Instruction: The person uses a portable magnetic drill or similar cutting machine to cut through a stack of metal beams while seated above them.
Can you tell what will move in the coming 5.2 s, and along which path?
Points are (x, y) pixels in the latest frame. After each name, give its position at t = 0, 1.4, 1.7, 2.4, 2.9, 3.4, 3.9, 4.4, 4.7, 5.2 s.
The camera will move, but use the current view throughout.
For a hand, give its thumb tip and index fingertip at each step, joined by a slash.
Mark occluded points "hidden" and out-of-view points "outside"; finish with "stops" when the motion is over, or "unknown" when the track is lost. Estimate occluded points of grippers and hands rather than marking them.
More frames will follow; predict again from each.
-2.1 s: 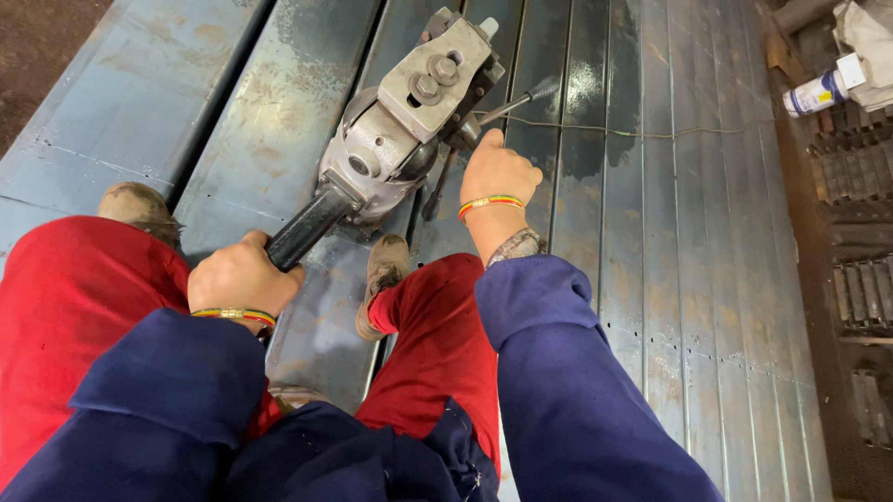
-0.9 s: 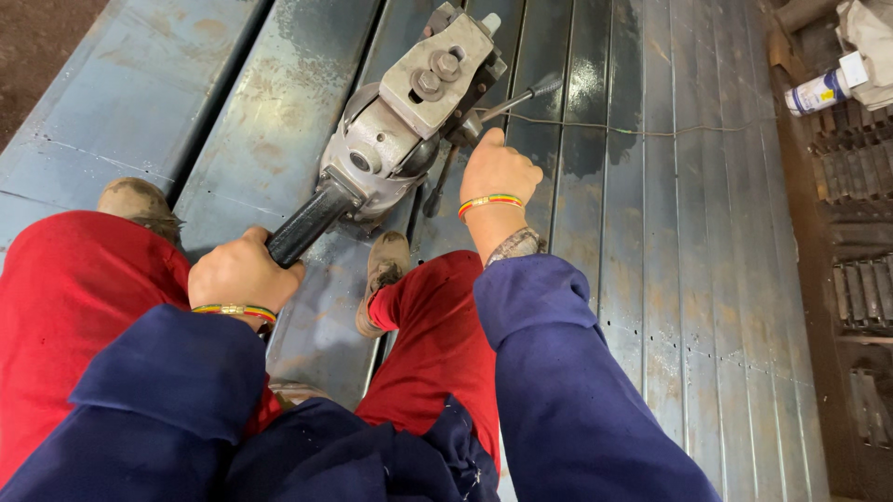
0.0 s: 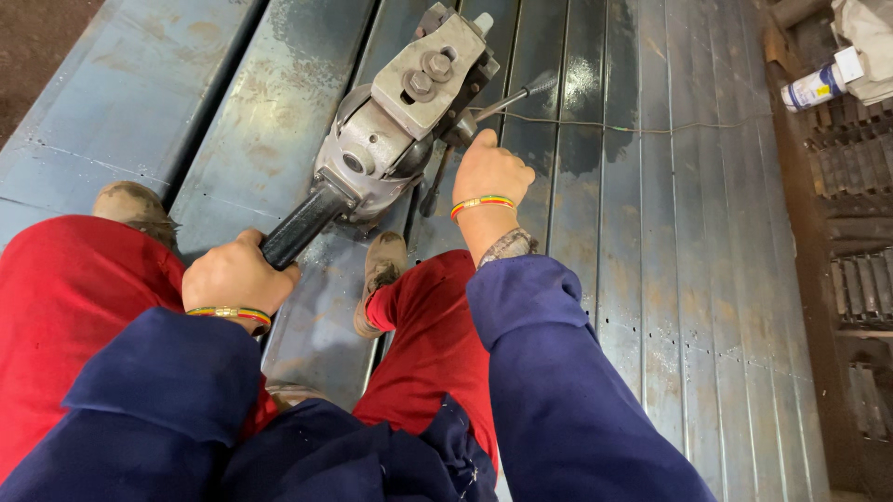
grey magnetic drill: (389, 130) (389, 130) (393, 131) (393, 130) (383, 130) (395, 143) (394, 121) (418, 184) (418, 165) (421, 169)
left hand: (291, 267)/(258, 251) (291, 265)/(259, 252) (293, 267)/(261, 253) (292, 267)/(258, 255) (285, 266)/(253, 255) (282, 266)/(246, 254) (288, 285)/(256, 268) (264, 151)/(254, 171) (342, 140)/(335, 149) (373, 160)/(368, 170)
right hand: (481, 162)/(486, 156) (482, 162)/(488, 159) (481, 172)/(485, 183) (471, 162)/(469, 169) (460, 165)/(465, 173) (419, 227)/(428, 218) (561, 83)/(540, 95) (565, 28)/(568, 24) (530, 47)/(536, 50) (542, 47)/(541, 54)

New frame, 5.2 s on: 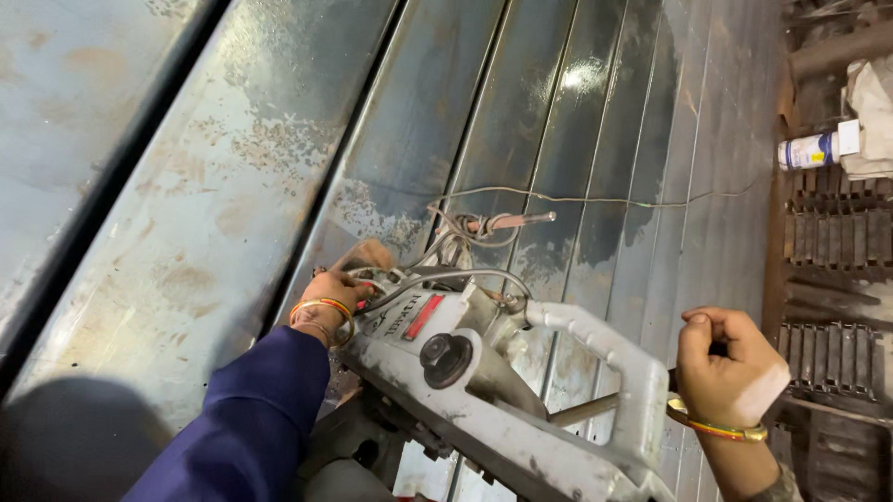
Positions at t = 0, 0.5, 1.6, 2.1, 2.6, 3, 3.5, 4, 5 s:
grey magnetic drill: (453, 383) (456, 403) outside outside outside outside outside outside outside
left hand: (372, 289)/(361, 291) (233, 400)/(222, 399) outside outside outside outside outside outside outside
right hand: (703, 313)/(693, 316) (729, 307)/(721, 312) (767, 425)/(771, 425) (745, 444)/(752, 439) (750, 405)/(745, 412) (796, 423)/(789, 469) outside/(857, 460) outside/(864, 498) (848, 412)/(783, 442)

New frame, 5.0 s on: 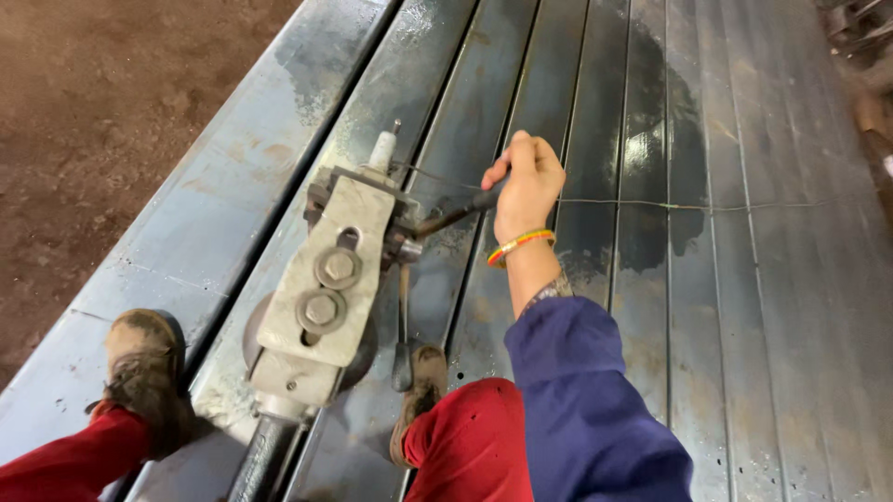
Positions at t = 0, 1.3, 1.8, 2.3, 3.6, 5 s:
grey magnetic drill: (328, 290) (313, 234) (331, 231) (329, 228) (327, 237) (352, 222)
left hand: (135, 408)/(93, 382) (247, 428)/(202, 440) (310, 422)/(263, 424) (318, 407)/(278, 411) (240, 275)/(244, 283) (274, 244)/(272, 247)
right hand: (524, 131)/(511, 158) (515, 75)/(505, 102) (495, 63)/(489, 93) (479, 109)/(474, 136) (424, 189)/(454, 196) (462, 188)/(495, 187)

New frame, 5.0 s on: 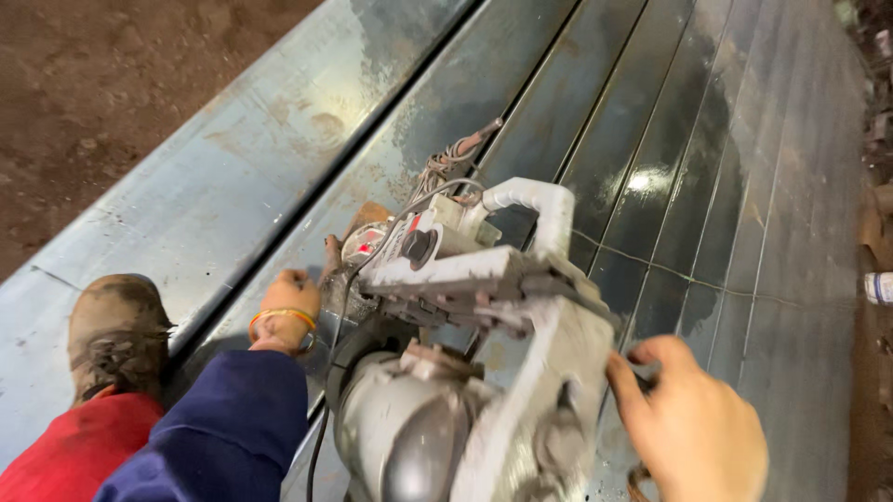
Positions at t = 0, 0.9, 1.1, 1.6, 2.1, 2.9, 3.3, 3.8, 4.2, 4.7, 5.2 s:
grey magnetic drill: (453, 335) (465, 363) (465, 365) (470, 366) (476, 368) stops
left hand: (312, 278)/(304, 276) outside outside outside outside outside outside outside stops
right hand: (614, 359)/(645, 363) (592, 326)/(622, 318) (591, 319)/(615, 313) (591, 315)/(606, 313) (605, 322)/(616, 316) (596, 322)/(622, 318) (603, 319)/(625, 313) stops

